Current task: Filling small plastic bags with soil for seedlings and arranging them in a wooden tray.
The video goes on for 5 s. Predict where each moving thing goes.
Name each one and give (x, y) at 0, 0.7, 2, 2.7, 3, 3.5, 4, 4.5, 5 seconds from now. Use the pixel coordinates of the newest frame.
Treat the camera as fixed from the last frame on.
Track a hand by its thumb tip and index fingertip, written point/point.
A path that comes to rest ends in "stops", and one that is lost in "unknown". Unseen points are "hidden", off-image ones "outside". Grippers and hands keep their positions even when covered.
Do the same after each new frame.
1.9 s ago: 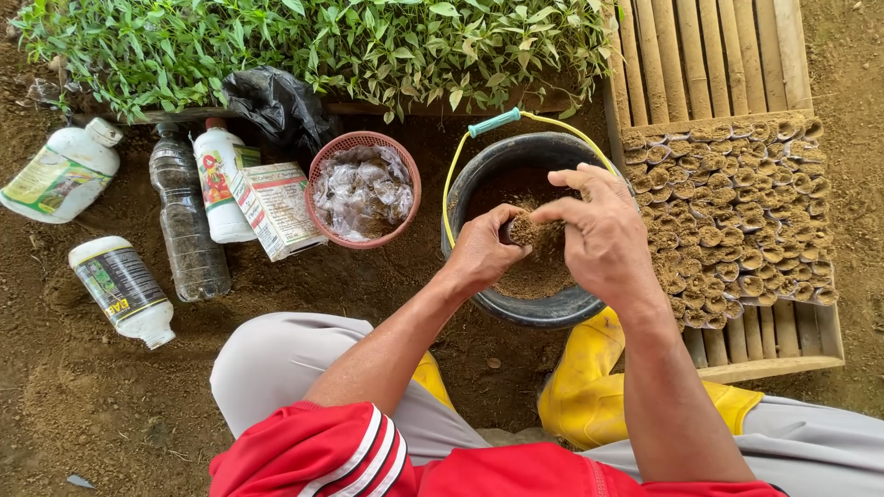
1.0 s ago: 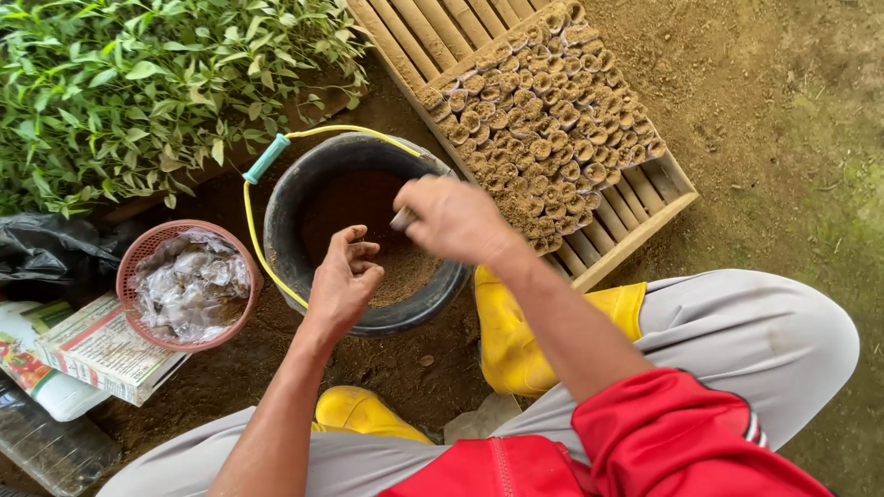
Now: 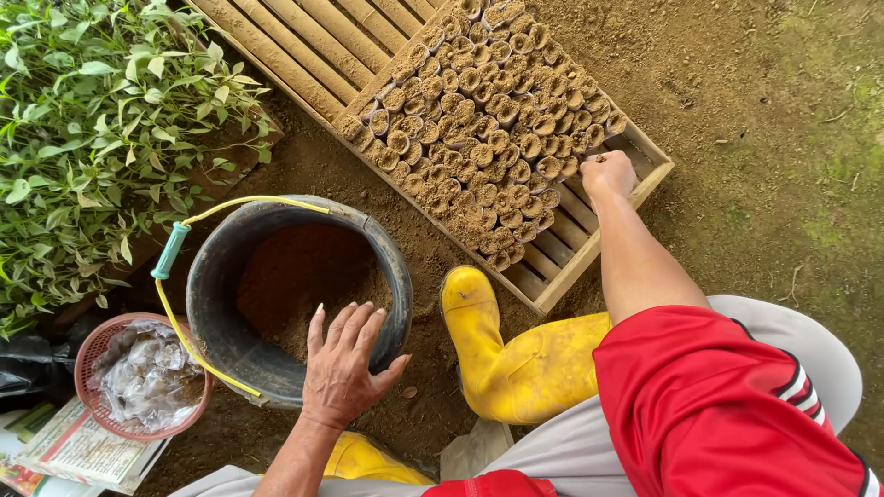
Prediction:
small clear plastic seedling bag: hidden hidden hidden (273, 331) (270, 323) (282, 325) (286, 324) (286, 312) (274, 314)
left hand: (403, 357)/(380, 310) (405, 352)/(383, 310) (165, 370)/(175, 371) (257, 341)/(269, 341) (230, 328)/(262, 334) (266, 333)/(279, 331) (264, 326)/(280, 329) (268, 344)/(274, 323) (276, 326)/(279, 326)
right hand: (588, 171)/(591, 167) (599, 150)/(596, 157) (303, 272)/(281, 267) (282, 315)/(273, 315) (274, 312)/(284, 317) (291, 305)/(279, 314) (278, 328)/(276, 321) (290, 317)/(297, 312) (280, 315)/(285, 316)

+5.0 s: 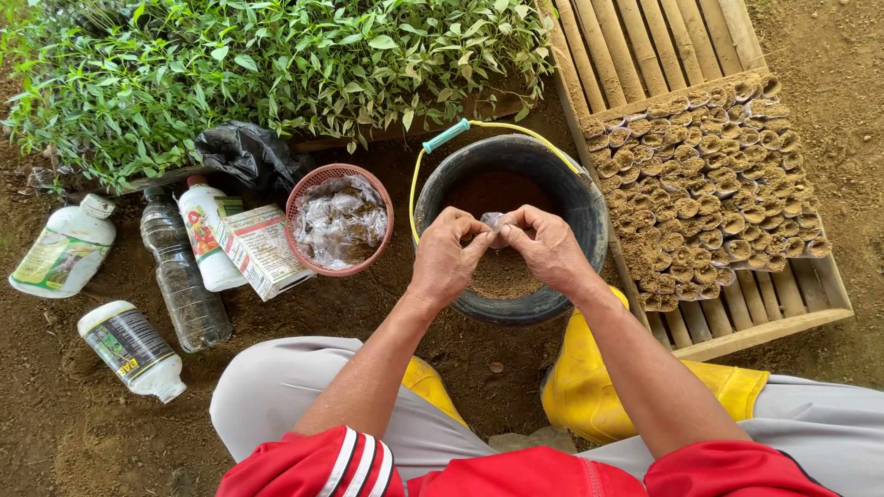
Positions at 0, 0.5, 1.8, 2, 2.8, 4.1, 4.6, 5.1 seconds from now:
small clear plastic seedling bag: (493, 228) (491, 230) (489, 230) (494, 228) (477, 211) (501, 241) stops
left hand: (488, 237)/(488, 239) (464, 248)/(488, 227) (477, 210)/(492, 226) (483, 206)/(495, 222) (479, 212)/(473, 213) (492, 268)/(497, 255) (493, 267)/(496, 254) (491, 264)/(489, 250)
right hand: (500, 231)/(497, 235) (498, 233)/(500, 234) (503, 231)/(505, 234) (504, 234)/(506, 233) (481, 245)/(492, 221) (545, 169)/(527, 203) (527, 183)/(521, 219) (524, 236)/(499, 244)

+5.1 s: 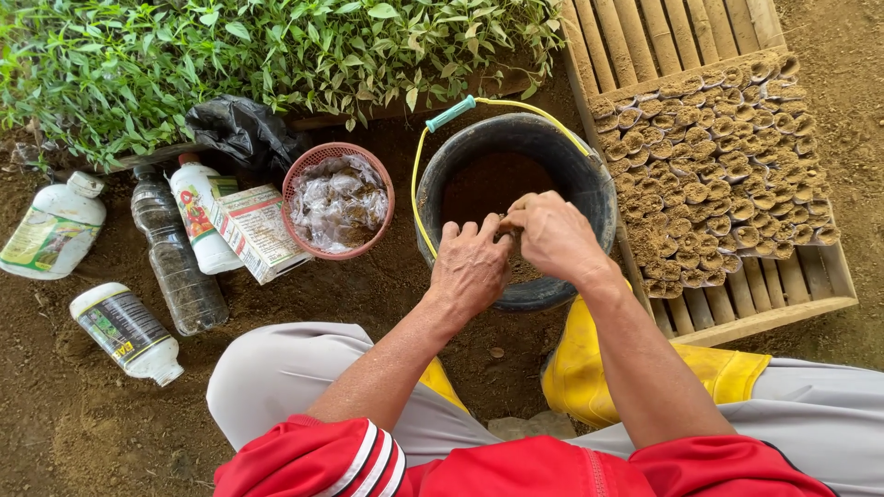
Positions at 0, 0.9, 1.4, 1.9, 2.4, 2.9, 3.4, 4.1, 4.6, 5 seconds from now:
left hand: (500, 256)/(498, 241) (496, 256)/(499, 236) (498, 256)/(497, 234) (488, 237)/(481, 190) (514, 242)/(511, 215) (515, 239)/(512, 208) (520, 236)/(513, 213) (520, 237)/(515, 205) (528, 244)/(524, 210) (518, 241)/(517, 208)
right hand: (535, 227)/(509, 235) (525, 224)/(510, 209) (534, 228)/(513, 207) (507, 232)/(498, 213) (512, 233)/(500, 214) (530, 217)/(502, 222) (533, 216)/(498, 217) (549, 205)/(513, 206) (537, 216)/(497, 216) (547, 204)/(518, 215)

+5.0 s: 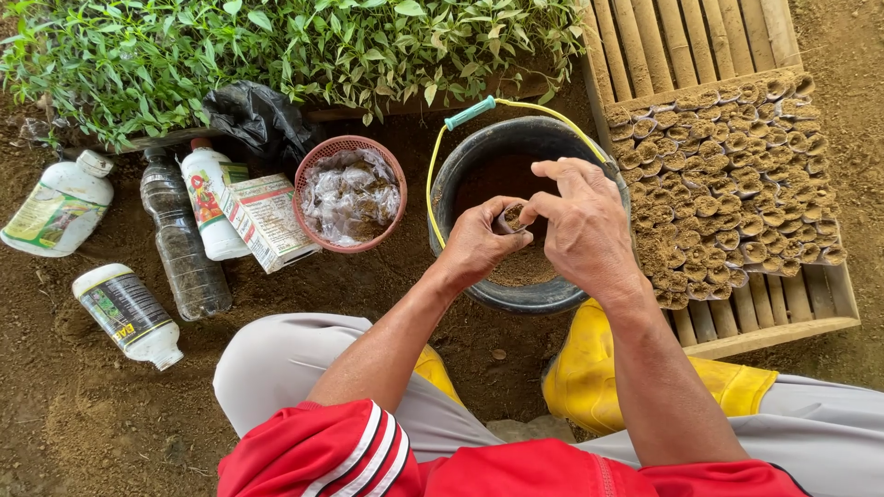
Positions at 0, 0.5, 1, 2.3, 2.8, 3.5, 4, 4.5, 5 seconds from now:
small clear plastic seedling bag: (512, 221) (509, 218) (507, 221) (527, 236) (527, 233) (508, 213) (507, 215) (510, 219) (513, 224)
left hand: (526, 245)/(527, 212) (528, 242)/(528, 210) (530, 239)/(524, 211) (540, 262)/(544, 234) (545, 259)/(541, 229) (529, 238)/(526, 200) (525, 243)/(523, 202) (527, 247)/(525, 208) (529, 252)/(528, 213)
right hand: (558, 210)/(529, 219) (564, 201)/(523, 206) (499, 277)/(502, 258) (591, 167)/(578, 212) (583, 172)/(569, 222) (548, 202)/(508, 213) (511, 268)/(518, 253) (555, 224)/(540, 216) (556, 229)/(523, 227)

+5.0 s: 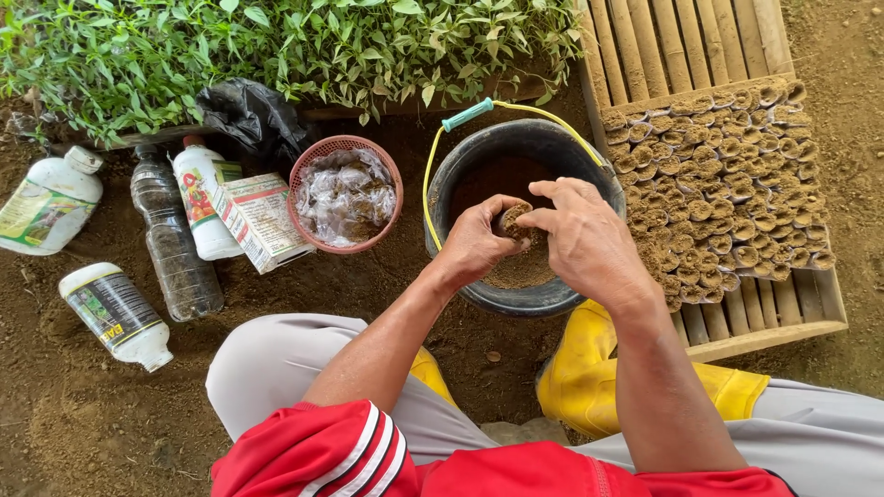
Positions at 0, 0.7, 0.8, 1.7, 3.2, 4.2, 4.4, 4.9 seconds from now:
small clear plastic seedling bag: (515, 224) (592, 224) (663, 217) hidden hidden hidden hidden hidden
left hand: (531, 252)/(530, 212) (537, 263)/(536, 209) (539, 274)/(540, 229) (565, 283)/(566, 244) (511, 277)/(507, 242) (396, 165)/(399, 174) (353, 178)/(331, 167) (329, 189)/(314, 173)
right hand: (559, 228)/(526, 227) (605, 237)/(594, 221) (672, 231)/(664, 220) (644, 340)/(644, 328) (789, 254)/(777, 209) (619, 190)/(611, 159) (623, 186)/(615, 157) (638, 188)/(629, 151)

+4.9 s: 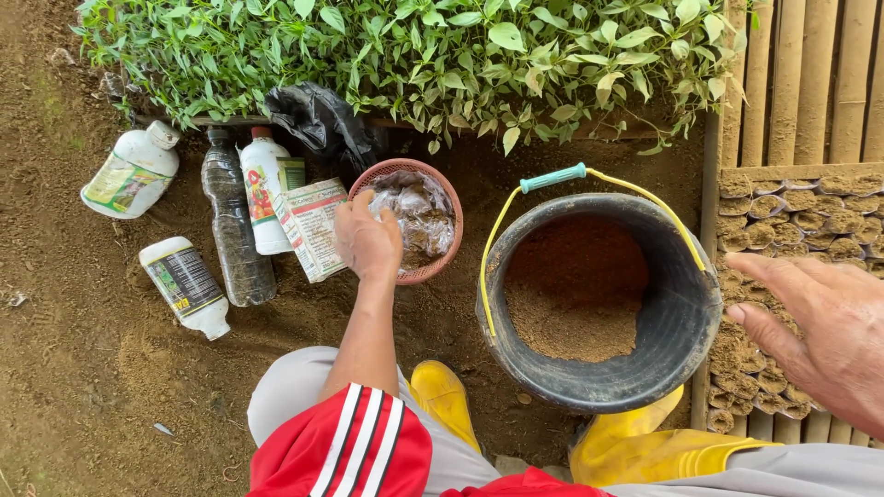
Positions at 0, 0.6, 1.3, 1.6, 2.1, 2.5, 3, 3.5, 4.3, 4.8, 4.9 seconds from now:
small empty clear plastic bag: hidden hidden hidden hidden (559, 244) (677, 370) (619, 318) (611, 325) (624, 342) (627, 325) (630, 327)
left hand: (383, 213)/(370, 193) (439, 231)/(432, 211) (421, 194)/(422, 196) (420, 194)/(425, 190) (529, 252)/(539, 243) (614, 368)/(623, 357) (577, 337)/(582, 317) (594, 366)/(599, 326) (599, 350)/(612, 341) (602, 382)/(626, 320) (607, 385)/(627, 322)
right hand: (744, 315)/(745, 260) (751, 311)/(748, 258) (760, 318)/(761, 262) (764, 319)/(764, 263) (757, 357)/(743, 304) (742, 404)/(692, 401) (648, 330)/(633, 330) (641, 329)/(641, 328) (654, 339)/(652, 343) (684, 344)/(664, 293) (654, 352)/(653, 314)

